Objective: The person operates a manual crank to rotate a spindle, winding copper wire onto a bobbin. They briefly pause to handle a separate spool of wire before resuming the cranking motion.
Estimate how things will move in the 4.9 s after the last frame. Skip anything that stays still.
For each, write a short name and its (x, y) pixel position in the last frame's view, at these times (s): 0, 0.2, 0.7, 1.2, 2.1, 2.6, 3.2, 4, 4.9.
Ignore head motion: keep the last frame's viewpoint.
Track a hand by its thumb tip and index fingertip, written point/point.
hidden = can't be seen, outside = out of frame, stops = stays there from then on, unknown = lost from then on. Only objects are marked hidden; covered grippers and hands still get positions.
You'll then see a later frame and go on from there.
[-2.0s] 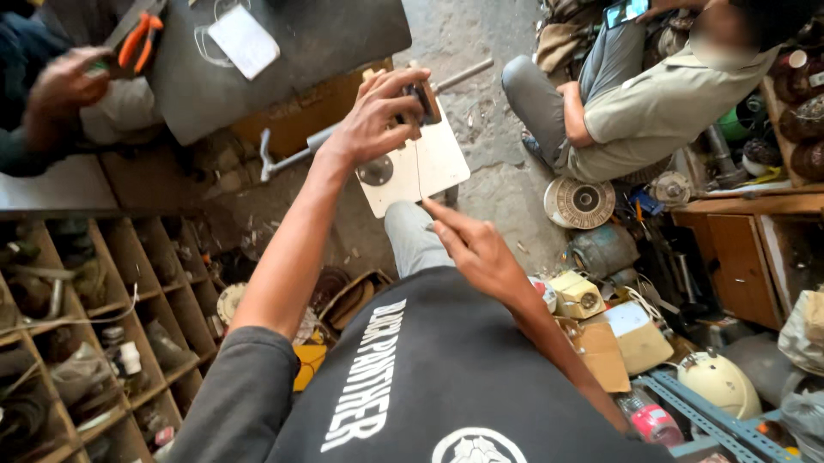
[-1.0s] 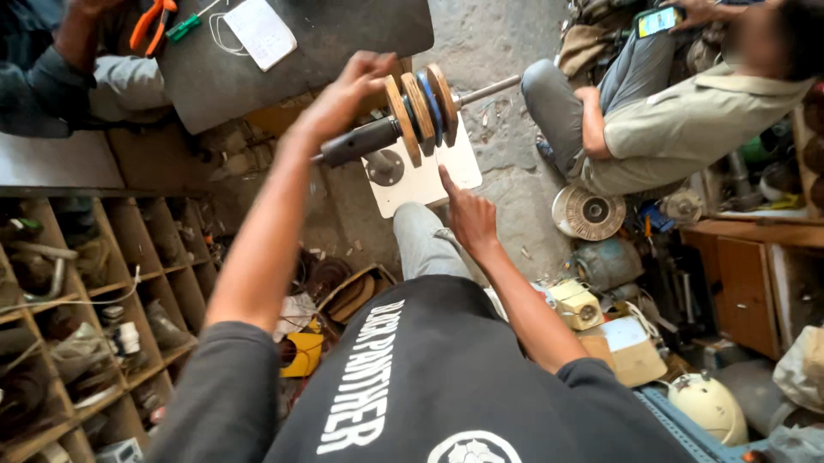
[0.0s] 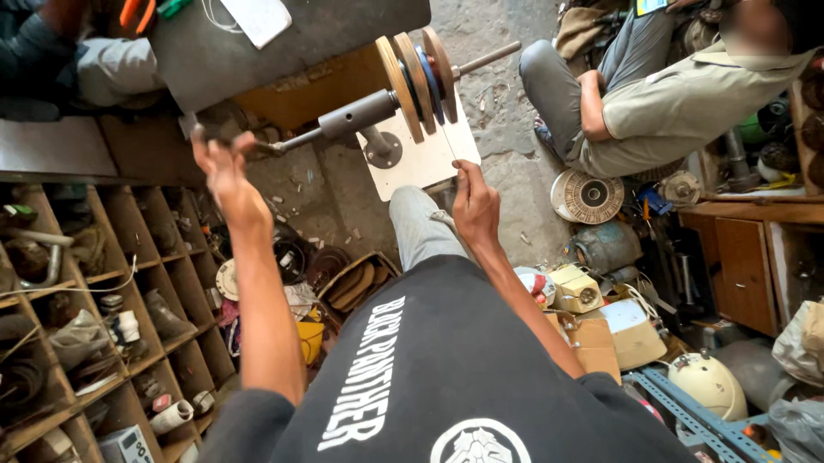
metal crank handle: (232, 145) (253, 116) (278, 200) (279, 151) (286, 166) (274, 126) (261, 113) (281, 153) (234, 136)
left hand: (213, 150)/(204, 128) (235, 103)/(230, 94) (262, 186)/(259, 162) (273, 140)/(282, 133) (282, 166)/(278, 153) (254, 121)/(260, 112) (239, 90)/(228, 75) (274, 148)/(290, 144) (238, 156)/(208, 131)
right hand: (462, 172)/(458, 162) (460, 168)/(456, 164) (462, 169)/(457, 164) (462, 157)/(457, 156) (459, 158)/(454, 157) (463, 162)/(456, 160) (464, 159)/(458, 158) (467, 166)/(461, 166) (465, 177)/(456, 182)

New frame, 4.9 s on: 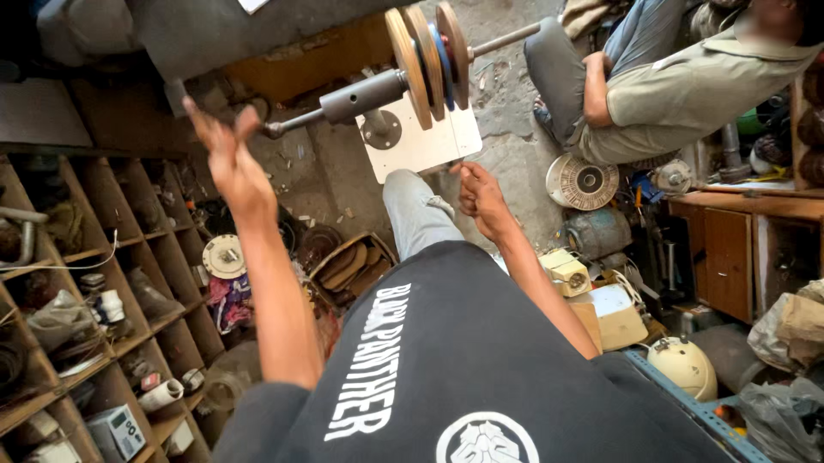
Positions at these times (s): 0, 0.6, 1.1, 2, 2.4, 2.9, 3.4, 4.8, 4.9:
metal crank handle: (225, 118) (254, 169) (277, 153) (241, 109) (278, 153) (272, 140) (264, 105) (271, 128) (275, 147)
wooden disc bobbin: (427, 64) (431, 64) (430, 79) (427, 69) (439, 77) (433, 74) (434, 79) (432, 84) (430, 77)
left hand: (228, 139)/(195, 111) (232, 165)/(227, 130) (278, 159)/(277, 141) (207, 106)/(176, 81) (274, 165)/(261, 140) (263, 131)/(255, 110) (247, 96)/(231, 84) (253, 117)/(272, 108) (272, 143)/(280, 134)

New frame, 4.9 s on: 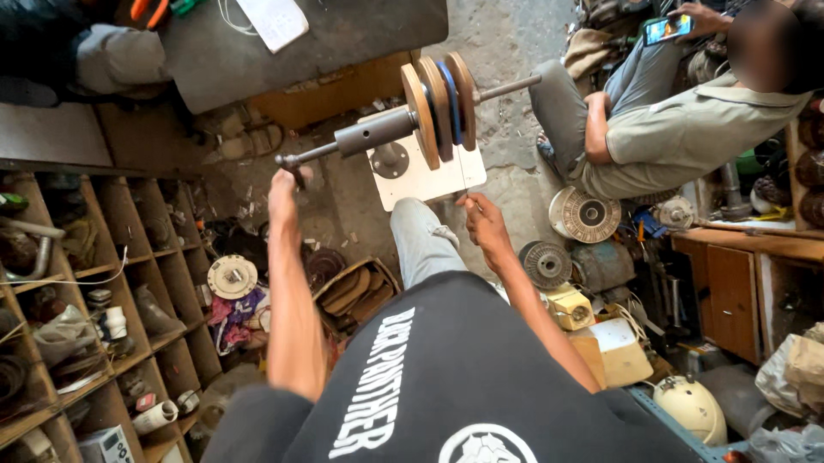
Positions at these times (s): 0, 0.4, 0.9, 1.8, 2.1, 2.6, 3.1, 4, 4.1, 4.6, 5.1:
metal crank handle: (291, 171) (268, 123) (248, 132) (285, 168) (241, 158) (289, 180) (280, 165) (271, 195) (241, 137) (285, 206) (285, 178)
wooden disc bobbin: (439, 108) (436, 108) (431, 101) (436, 112) (434, 95) (437, 107) (429, 110) (430, 107) (426, 91) (434, 108) (430, 116)
left hand: (288, 167)/(295, 159) (275, 141)/(272, 109) (234, 146)/(215, 120) (278, 154)/(281, 145) (241, 161)/(230, 134) (284, 191)/(285, 174) (273, 150)/(287, 142) (256, 184)/(263, 159) (241, 161)/(255, 137) (270, 197)/(263, 169) (283, 181)/(279, 167)
right hand: (466, 204)/(457, 209) (465, 186)/(456, 190) (462, 202)/(454, 208) (466, 194)/(458, 198) (467, 195)/(459, 197) (465, 194)/(456, 197) (463, 184)/(452, 189) (464, 187)/(454, 193) (465, 187)/(454, 193) (462, 179)/(451, 186) (462, 180)/(453, 185)

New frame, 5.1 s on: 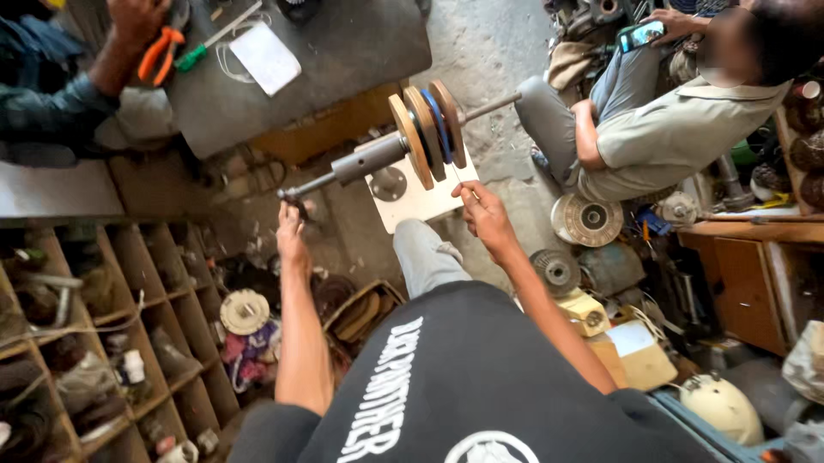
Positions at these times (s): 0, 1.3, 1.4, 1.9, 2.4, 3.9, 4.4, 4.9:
metal crank handle: (292, 203) (296, 195) (300, 210) (286, 187) (255, 151) (291, 187) (261, 144) (261, 193)
thin copper wire: (457, 175) (462, 180) (459, 177) (457, 178) (462, 186) stops
left hand: (291, 206)/(286, 193) (289, 192)/(301, 184) (293, 220)/(294, 202) (276, 168)/(297, 166) (256, 167)/(275, 148) (280, 174)/(278, 160) (269, 167)/(251, 153) (268, 206)/(252, 178)
right hand: (463, 191)/(455, 196) (470, 201)/(461, 206) (467, 206)/(458, 213) (469, 210)/(460, 215) (473, 211)/(464, 217) (474, 221)/(467, 225) (478, 229)/(470, 234) (476, 229)/(469, 234)

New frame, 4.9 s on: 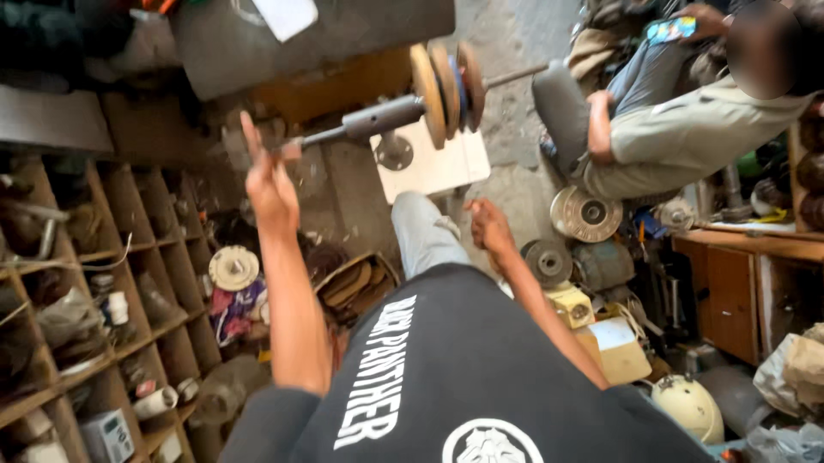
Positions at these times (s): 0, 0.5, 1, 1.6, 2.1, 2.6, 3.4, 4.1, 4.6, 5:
metal crank handle: (260, 147) (298, 167) (289, 149) (289, 132) (259, 150) (303, 166) (275, 186) (279, 180) (290, 166) (267, 117)
left hand: (267, 161)/(252, 131) (294, 171)/(295, 153) (277, 130)/(283, 123) (269, 121)/(279, 113) (256, 160)/(242, 133) (300, 174)/(285, 152) (267, 172)/(250, 147) (271, 181)/(284, 172) (287, 172)/(287, 157) (254, 114)/(241, 93)
right hand: (473, 210)/(466, 215) (469, 204)/(462, 209) (472, 203)/(464, 207) (471, 193)/(462, 197) (469, 187)/(460, 191) (475, 186)/(464, 190) (471, 187)/(460, 191) (472, 186)/(462, 191) (469, 198)/(461, 201) (469, 198)/(461, 202)

